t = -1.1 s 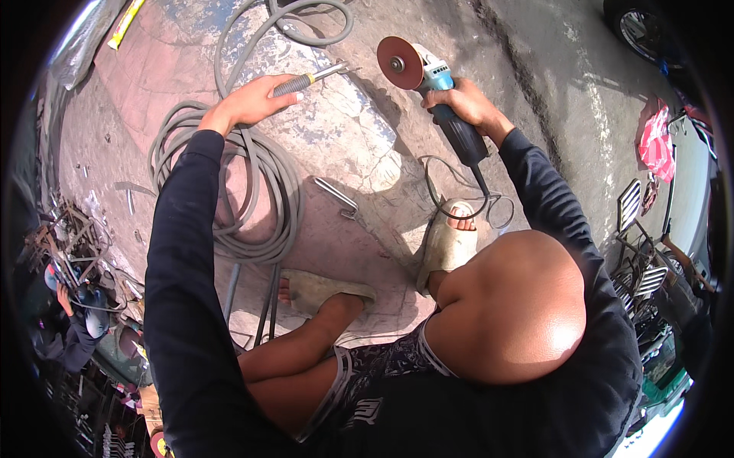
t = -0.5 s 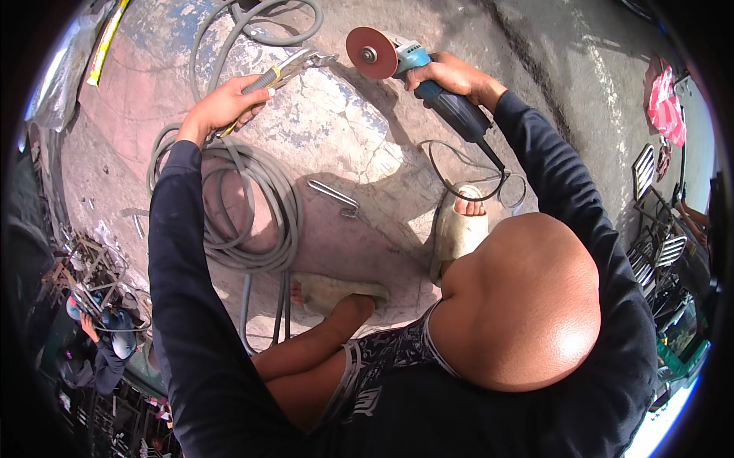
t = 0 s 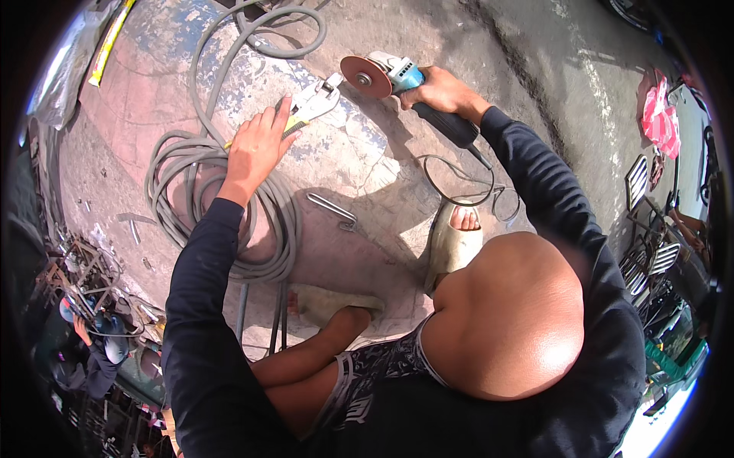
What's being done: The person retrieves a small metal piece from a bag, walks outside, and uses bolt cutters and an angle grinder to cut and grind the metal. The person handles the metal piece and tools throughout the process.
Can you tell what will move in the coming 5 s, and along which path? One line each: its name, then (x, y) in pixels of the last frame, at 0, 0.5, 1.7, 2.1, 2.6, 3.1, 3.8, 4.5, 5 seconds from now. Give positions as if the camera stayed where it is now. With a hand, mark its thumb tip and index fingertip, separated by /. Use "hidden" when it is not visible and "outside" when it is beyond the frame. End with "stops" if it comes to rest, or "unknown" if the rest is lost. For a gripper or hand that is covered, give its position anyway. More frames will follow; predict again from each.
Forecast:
blue angle grinder with red disc: (411, 87) (402, 88) (384, 81) (388, 78) (391, 78) (396, 82) (399, 81) stops
left hand: (295, 134)/(289, 96) (295, 134)/(289, 96) (299, 133)/(294, 95) (302, 131)/(296, 94) (304, 130)/(297, 94) (306, 130)/(299, 93) (305, 129)/(300, 90) stops
right hand: (405, 105)/(412, 92) (398, 105)/(405, 95) (380, 98)/(393, 88) (384, 94)/(395, 85) (386, 97)/(398, 89) (389, 101)/(400, 93) (392, 101)/(402, 91) (396, 98)/(403, 86) (396, 97)/(402, 86)

